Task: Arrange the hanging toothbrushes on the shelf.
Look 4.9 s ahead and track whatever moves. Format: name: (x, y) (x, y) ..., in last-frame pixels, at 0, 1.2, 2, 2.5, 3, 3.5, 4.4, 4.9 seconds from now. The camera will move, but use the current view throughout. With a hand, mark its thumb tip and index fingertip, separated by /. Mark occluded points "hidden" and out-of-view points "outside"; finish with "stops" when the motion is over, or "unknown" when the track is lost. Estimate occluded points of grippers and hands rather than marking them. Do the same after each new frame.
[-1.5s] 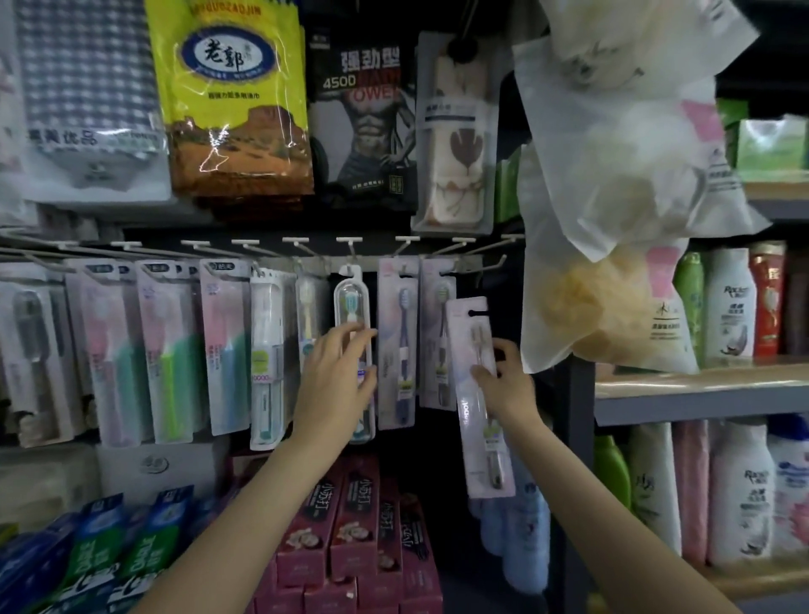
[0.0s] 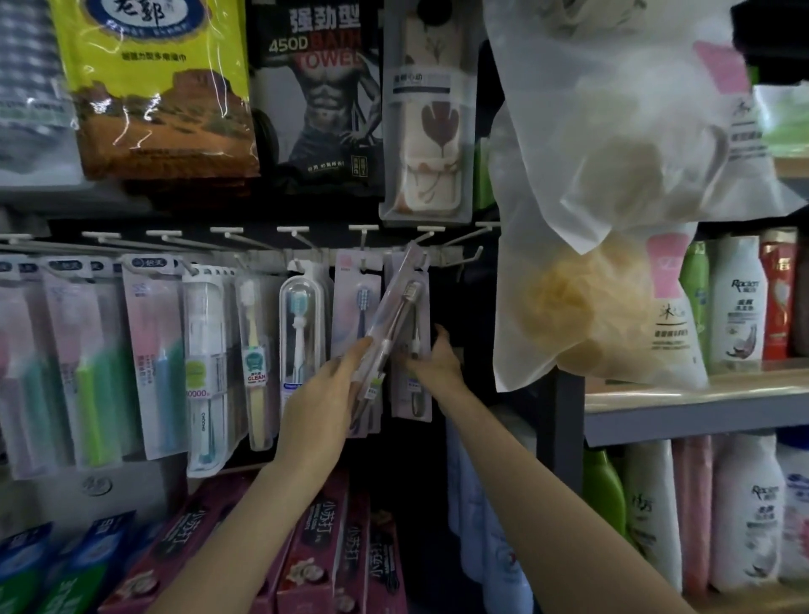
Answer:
gray toothbrush in lilac pack: (389, 334) (400, 346) (421, 348) (424, 348) (421, 345) (418, 343) (419, 341) (424, 339)
blue toothbrush in lilac pack: (355, 323) (355, 323) (355, 323) (361, 343) (359, 338) (361, 338) (360, 338) (355, 334)
left hand: (346, 391)/(366, 332) (375, 393)/(377, 340) (397, 403)/(400, 352) (379, 397)/(363, 339) (381, 389)/(351, 329) (386, 407)/(354, 334) (391, 400)/(355, 335) (379, 411)/(347, 342)
right hand: (385, 349)/(434, 323) (392, 372)/(410, 352) (439, 352)/(440, 343) (390, 356)/(450, 310) (391, 337)/(449, 297) (403, 346)/(446, 299) (382, 372)/(450, 325) (387, 345)/(449, 301)

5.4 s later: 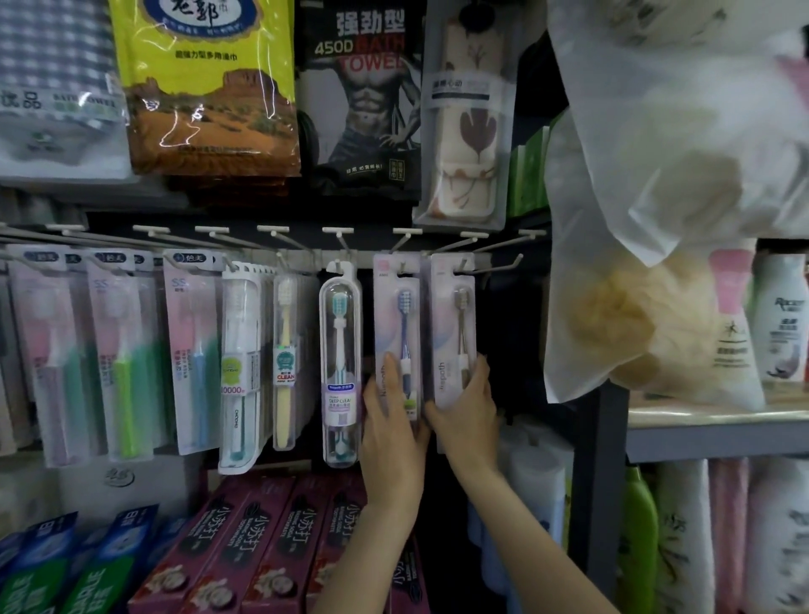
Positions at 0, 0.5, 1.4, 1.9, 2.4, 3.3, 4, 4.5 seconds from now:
blue toothbrush in lilac pack: (399, 339) (397, 353) (391, 358) (387, 349) (396, 349) (387, 347) (387, 347) (398, 350)
left hand: (426, 413)/(389, 351) (421, 456)/(383, 382) (305, 454)/(298, 378) (283, 437)/(278, 374) (334, 437)/(309, 388) (195, 425)/(168, 375) (246, 406)/(217, 348) (353, 430)/(305, 371)
right hand: (421, 392)/(470, 350) (428, 441)/(474, 393) (401, 391)/(445, 358) (371, 387)/(428, 356) (378, 402)/(432, 374) (272, 386)/(308, 356) (315, 373)/(357, 344) (365, 391)/(434, 360)

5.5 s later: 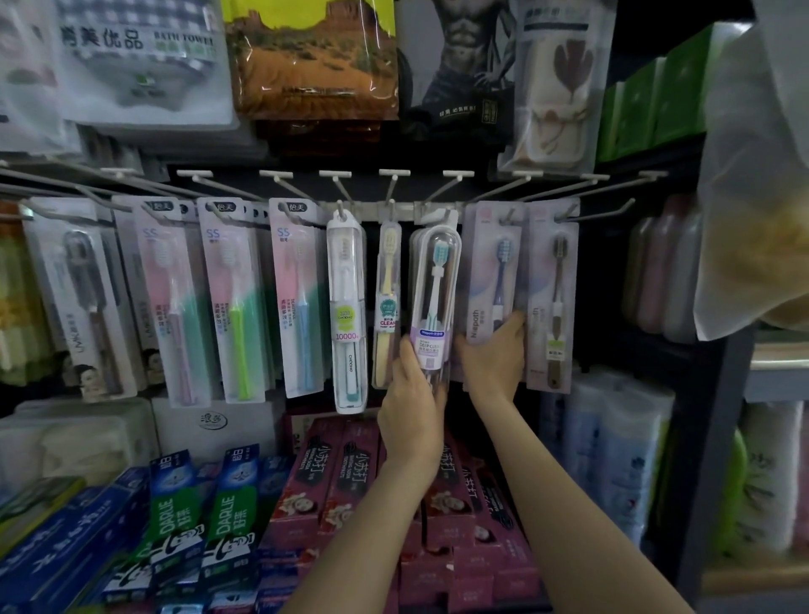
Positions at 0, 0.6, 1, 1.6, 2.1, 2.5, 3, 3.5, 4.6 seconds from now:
left hand: (438, 377)/(399, 332) (440, 378)/(401, 332) (462, 403)/(417, 357) (483, 374)/(483, 320) (461, 362)/(464, 309) (452, 371)/(458, 316) (449, 381)/(455, 328) (464, 352)/(478, 299) (285, 340)/(268, 279)
right hand: (458, 333)/(504, 315) (466, 343)/(501, 327) (463, 373)/(521, 344) (511, 323)/(577, 289) (511, 322)/(550, 298) (526, 325)/(563, 314) (517, 340)/(572, 316) (542, 265)/(589, 225) (361, 299)/(391, 264)

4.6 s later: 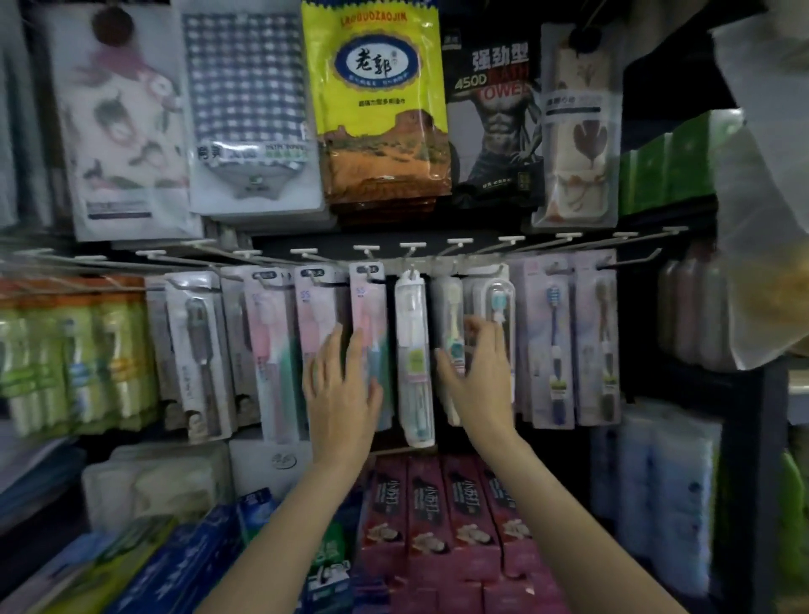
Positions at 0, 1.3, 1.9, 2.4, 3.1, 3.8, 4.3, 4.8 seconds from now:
lilac toothbrush in pink-teal pack: (273, 354) (263, 345) (263, 350) (274, 347) (276, 349) (271, 349) (272, 345) (267, 339)
left hand: (369, 383)/(357, 331) (311, 399)/(278, 355) (314, 403)/(283, 360) (318, 413)/(303, 362) (306, 432)/(309, 380) (292, 369)/(255, 325) (285, 372)/(258, 347) (272, 373)/(238, 336)
right hand: (438, 345)/(461, 314) (348, 361)/(373, 363) (349, 365)/(376, 362) (361, 358)/(383, 350) (357, 404)/(387, 367) (308, 350)/(348, 322) (298, 335)/(352, 309) (313, 353)/(360, 331)

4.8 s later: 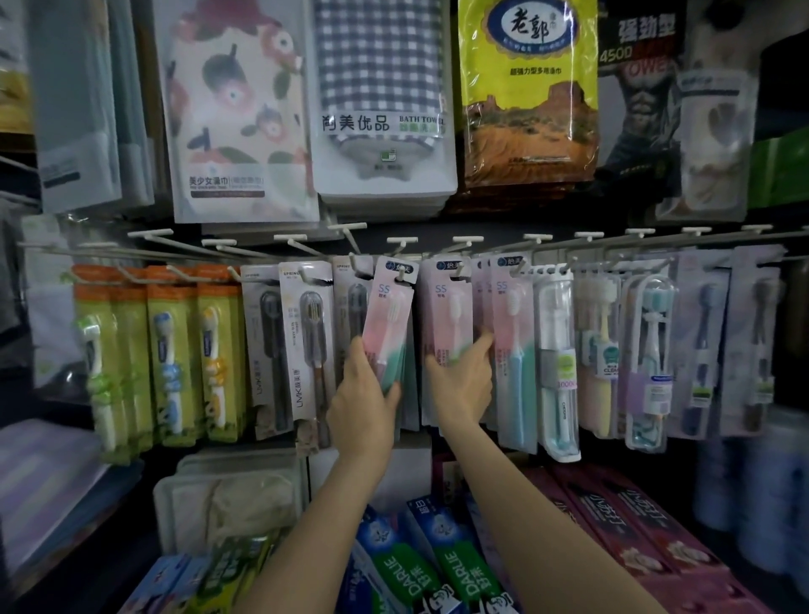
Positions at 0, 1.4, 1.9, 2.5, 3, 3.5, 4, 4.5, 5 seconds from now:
green toothbrush in pink-teal pack: (451, 342) (449, 352) (450, 354) (442, 345) (422, 335) stops
lilac toothbrush in pink-teal pack: (384, 338) (396, 352) (394, 356) (392, 359) (353, 361) (353, 354) stops
left hand: (393, 377)/(352, 334) (414, 379)/(355, 332) (469, 381)/(424, 359) (464, 387)/(433, 392) (426, 383)/(386, 366) (420, 383)/(389, 368) (418, 381)/(386, 369) (418, 382)/(388, 368) (427, 386)/(394, 374)
right hand: (432, 354)/(481, 330) (433, 394)/(479, 352) (472, 397)/(472, 364) (475, 424)/(458, 394) (428, 376)/(481, 350) (417, 355)/(472, 340) (428, 371)/(469, 351) (420, 375)/(459, 361) (438, 401)/(487, 370)

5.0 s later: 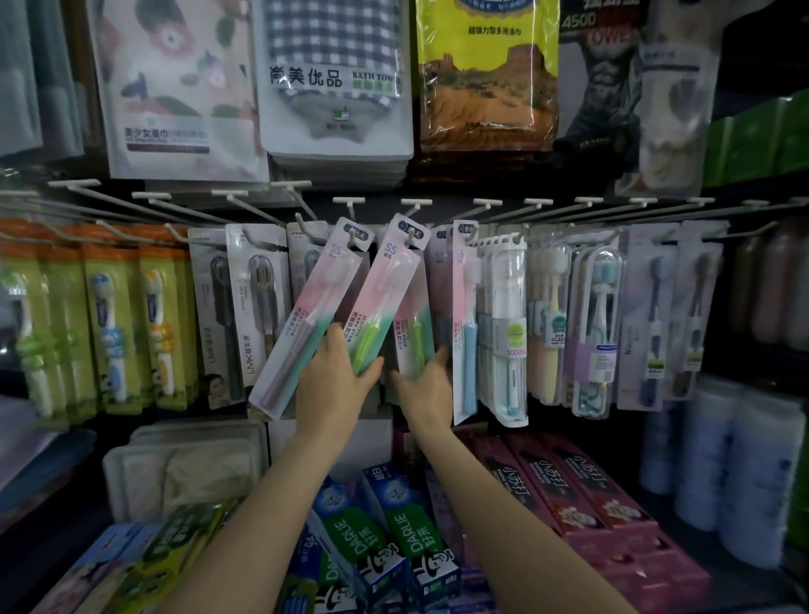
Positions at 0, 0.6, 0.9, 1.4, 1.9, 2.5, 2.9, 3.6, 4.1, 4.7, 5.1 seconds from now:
blue toothbrush in pink-teal pack: (465, 320) (465, 320) (461, 319) (454, 318) (455, 321) (452, 315) (455, 311) (453, 308) (461, 320) (456, 326) (451, 326)
green toothbrush in pink-teal pack: (380, 304) (390, 311) (400, 322) (403, 321) (398, 320) (396, 319) (396, 317) (396, 316) (397, 319) (405, 328) (405, 325)
lilac toothbrush in pink-teal pack: (311, 319) (329, 324) (350, 324) stops
green toothbrush in pink-teal pack: (415, 324) (411, 349) hidden hidden hidden hidden hidden hidden hidden hidden hidden
left hand: (380, 354)/(347, 342) (397, 373)/(356, 340) (426, 407)/(365, 361) (431, 381)/(373, 339) (419, 389)/(370, 351) (411, 390)/(377, 360) (409, 387)/(374, 355) (409, 387)/(376, 358) (412, 387)/(379, 361) (425, 417)/(371, 373) (423, 368)/(410, 336)
right hand: (392, 370)/(443, 342) (392, 428)/(435, 359) (450, 389)/(480, 341) (432, 367)/(479, 333) (435, 339)/(491, 300) (421, 324)/(484, 285) (431, 310)/(484, 284) (427, 304)/(472, 284) (433, 308)/(474, 296) (437, 366)/(490, 341) (437, 374)/(451, 354)

